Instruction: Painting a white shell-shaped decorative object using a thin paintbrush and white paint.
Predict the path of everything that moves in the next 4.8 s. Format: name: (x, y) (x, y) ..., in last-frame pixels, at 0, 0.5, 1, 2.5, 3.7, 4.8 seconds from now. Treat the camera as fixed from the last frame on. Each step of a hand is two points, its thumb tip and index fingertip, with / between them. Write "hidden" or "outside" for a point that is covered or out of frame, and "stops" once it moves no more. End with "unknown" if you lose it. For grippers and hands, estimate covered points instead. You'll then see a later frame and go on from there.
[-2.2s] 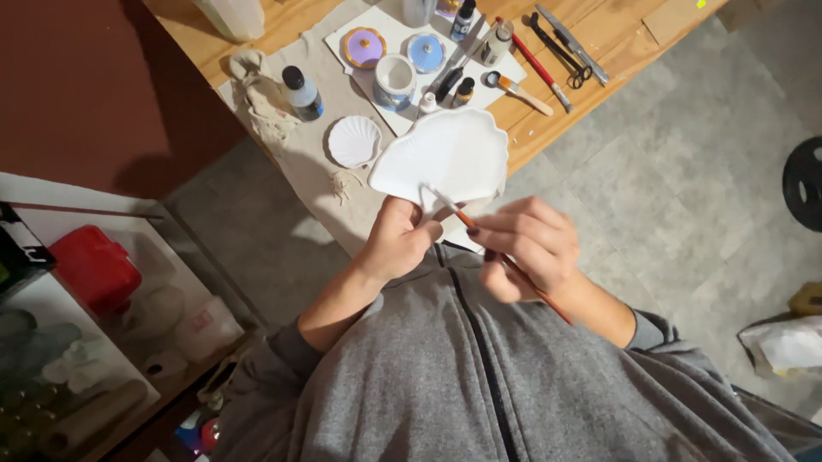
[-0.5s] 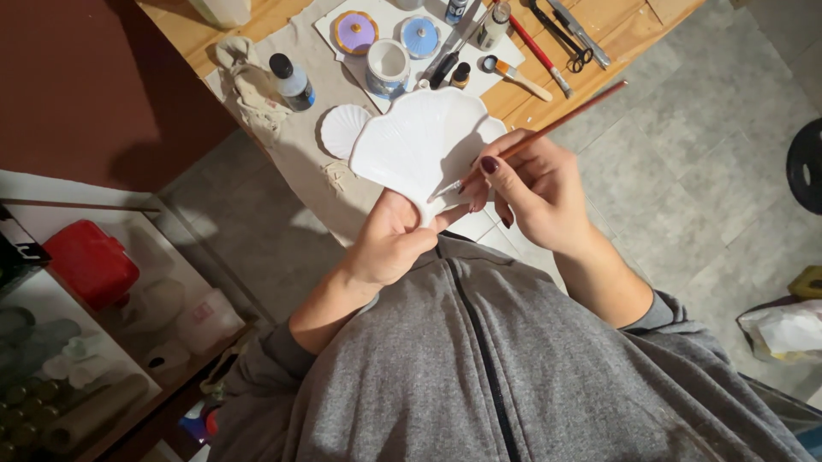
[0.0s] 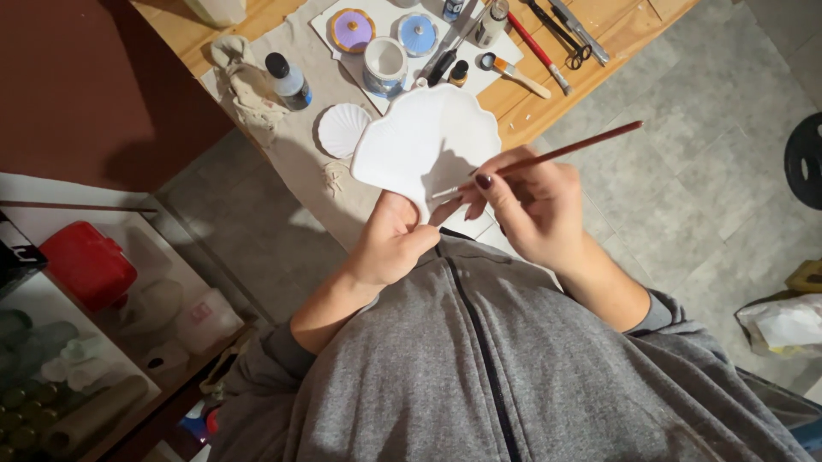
thin red-brown paintbrush: (537, 159) (546, 160) (552, 172) (527, 230) (518, 242) (548, 246)
right hand: (492, 176)/(484, 174) (496, 178)/(489, 177) (502, 182)/(494, 181) (488, 216)/(480, 212) (485, 229)/(477, 221) (505, 232)/(495, 227)

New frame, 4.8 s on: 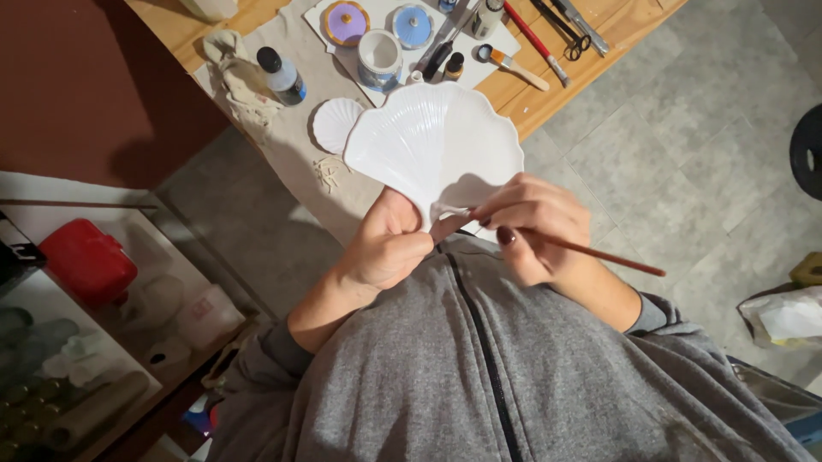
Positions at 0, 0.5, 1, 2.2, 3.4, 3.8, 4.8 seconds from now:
large white fan-shaped shell dish: (433, 144) (432, 142) (429, 138) (399, 177) (438, 155) stops
thin red-brown paintbrush: (550, 240) (555, 239) (616, 223) (611, 162) (600, 160) (681, 126) (695, 253)
small white paint bottle: (415, 78) (415, 78) (415, 78) (415, 78) (429, 82) (477, 14) outside
left hand: (429, 239)/(449, 158) (431, 241)/(449, 159) (430, 237)/(438, 156) (406, 232)/(407, 204) (426, 118)/(418, 93) (418, 81)/(430, 47) (437, 74)/(465, 17)
right hand: (505, 227)/(495, 221) (506, 229)/(496, 223) (565, 196)/(554, 186) (585, 150)/(580, 148) (577, 152)/(570, 147) (604, 109)/(615, 101) (596, 180)/(623, 143)

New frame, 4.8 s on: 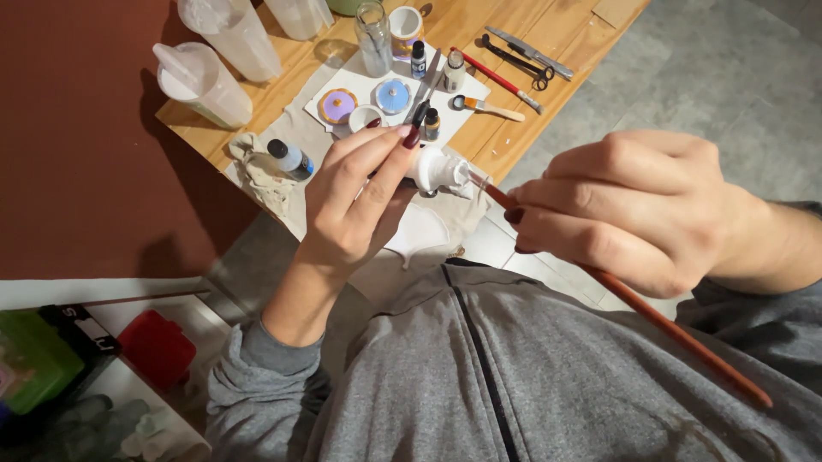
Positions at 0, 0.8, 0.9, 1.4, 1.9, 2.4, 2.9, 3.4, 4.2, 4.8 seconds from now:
thin red-brown paintbrush: (606, 280) (628, 117) (614, 113) (625, 169) (620, 309) (629, 234) (585, 171) (516, 238) (555, 304) (440, 283)
small white paint bottle: (429, 168) (434, 176) (430, 175) (420, 189) (425, 217) (408, 217) (385, 272) (345, 266) (360, 222) (367, 213)
left hand: (406, 171)/(408, 138) (418, 160)/(417, 157) (420, 162)/(413, 157) (403, 164)/(407, 161) (449, 188)/(427, 189) (429, 202)/(417, 195) (390, 281)/(374, 253) (367, 279)/(356, 245) (356, 249)/(365, 220) (360, 246)/(364, 212)
right hand: (524, 236)/(528, 209) (567, 144)/(559, 143) (579, 132)/(563, 139) (612, 164)/(593, 159) (574, 300)/(580, 295) (625, 236)/(618, 232) (577, 174)/(566, 172) (486, 244)/(482, 235) (513, 290)/(513, 285) (436, 286)/(436, 274)

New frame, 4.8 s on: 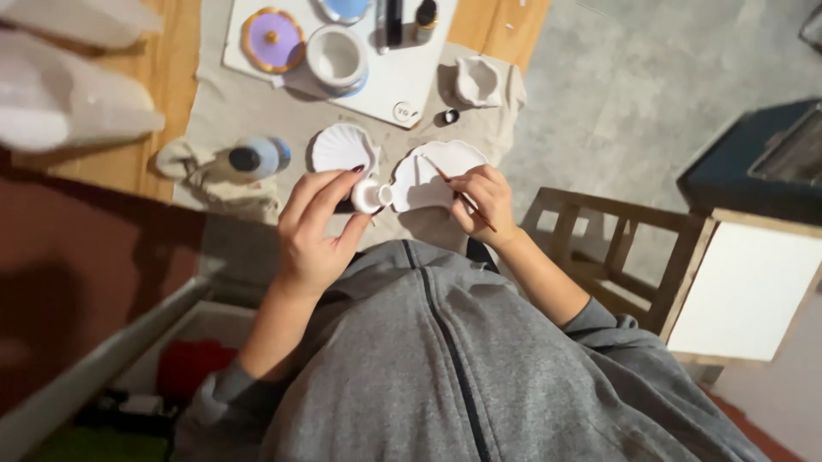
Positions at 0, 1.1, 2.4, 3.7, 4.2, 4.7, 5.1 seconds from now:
small white paint bottle: (365, 196) (361, 212) (364, 221) (366, 218) (370, 223) stops
left hand: (362, 206)/(353, 171) (364, 222)/(346, 192) (369, 227)/(349, 201) (372, 227)/(354, 201) (375, 227)/(357, 201) (375, 224)/(358, 200) (381, 229)/(363, 202)

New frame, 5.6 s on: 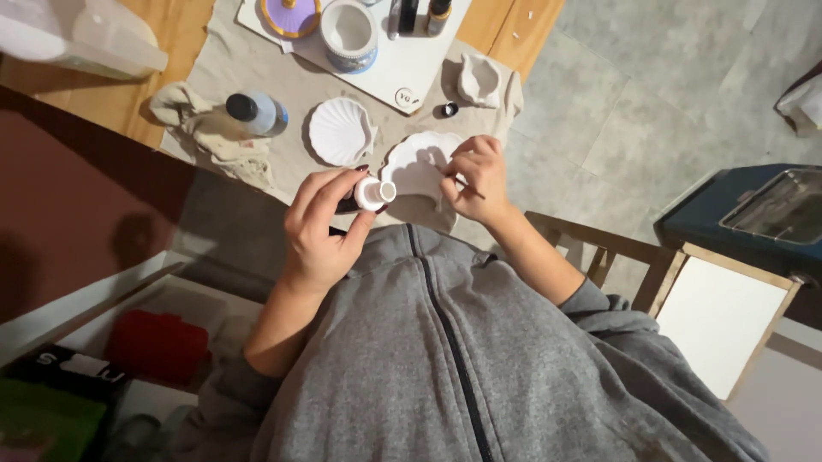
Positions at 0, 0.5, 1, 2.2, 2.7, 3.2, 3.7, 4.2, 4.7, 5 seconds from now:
thin red-brown paintbrush: (457, 178) (462, 180) (462, 186) (475, 169) (455, 169) (462, 177) (463, 185) (465, 196) (562, 143) (675, 288)
small white paint bottle: (369, 194) (365, 189) (365, 189) (365, 191) (368, 190) (368, 188) (367, 185) (368, 189) (375, 198) (407, 215)
left hand: (370, 202)/(359, 168) (370, 201)/(357, 166) (370, 201)/(356, 166) (369, 200)/(356, 167) (371, 201)/(358, 166) (369, 198)/(356, 165) (369, 195)/(356, 163) (369, 199)/(357, 164) (376, 200)/(364, 163) (397, 196)/(404, 178)
right hand: (445, 175)/(446, 166) (450, 178)/(450, 173) (453, 183)/(453, 177) (470, 169)/(467, 162) (458, 178)/(453, 169) (457, 179)/(453, 172) (458, 186)/(455, 180) (456, 190)/(454, 187) (548, 149)/(541, 136) (626, 265)/(634, 259)

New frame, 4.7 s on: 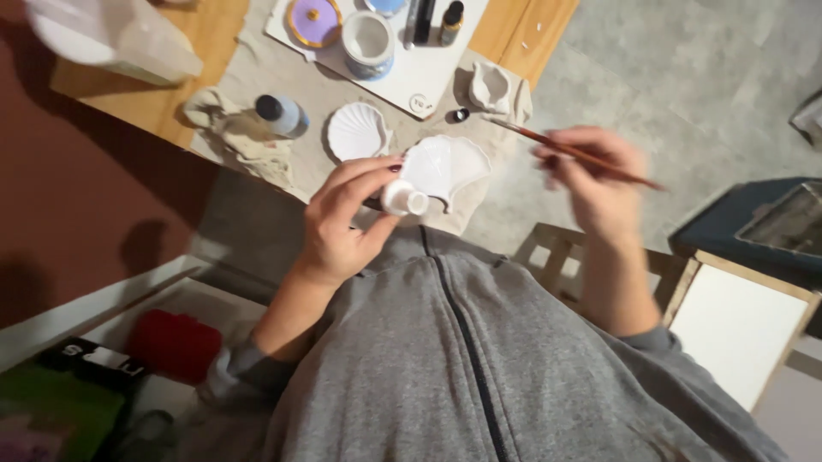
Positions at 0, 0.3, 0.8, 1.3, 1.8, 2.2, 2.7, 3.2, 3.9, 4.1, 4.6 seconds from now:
thin red-brown paintbrush: (575, 154) (679, 275) (615, 279) (647, 231) (664, 224) (648, 285) (678, 242) (676, 195) (563, 162) (537, 160) (525, 159)
small white paint bottle: (398, 198) (426, 206) (430, 214) (428, 215) (426, 210) (428, 208) (418, 188) (422, 86) (435, 80) stops
left hand: (399, 202)/(390, 164) (418, 192)/(426, 170) (421, 180)/(425, 185) (425, 181)/(416, 200) (454, 228)/(428, 177) (455, 222)/(427, 173) (447, 203)/(415, 156) (435, 93)/(425, 66) (427, 201)/(416, 166) (406, 229)/(412, 220) (436, 213)/(445, 208)
right hand: (562, 160)/(555, 147) (632, 253)/(638, 247) (557, 260)/(569, 261) (574, 228)/(567, 219) (645, 233)/(617, 218) (583, 265)/(597, 248) (659, 237)/(652, 227) (661, 183)/(656, 184) (564, 163)/(557, 162) (534, 158)/(521, 152) (525, 157)/(514, 160)

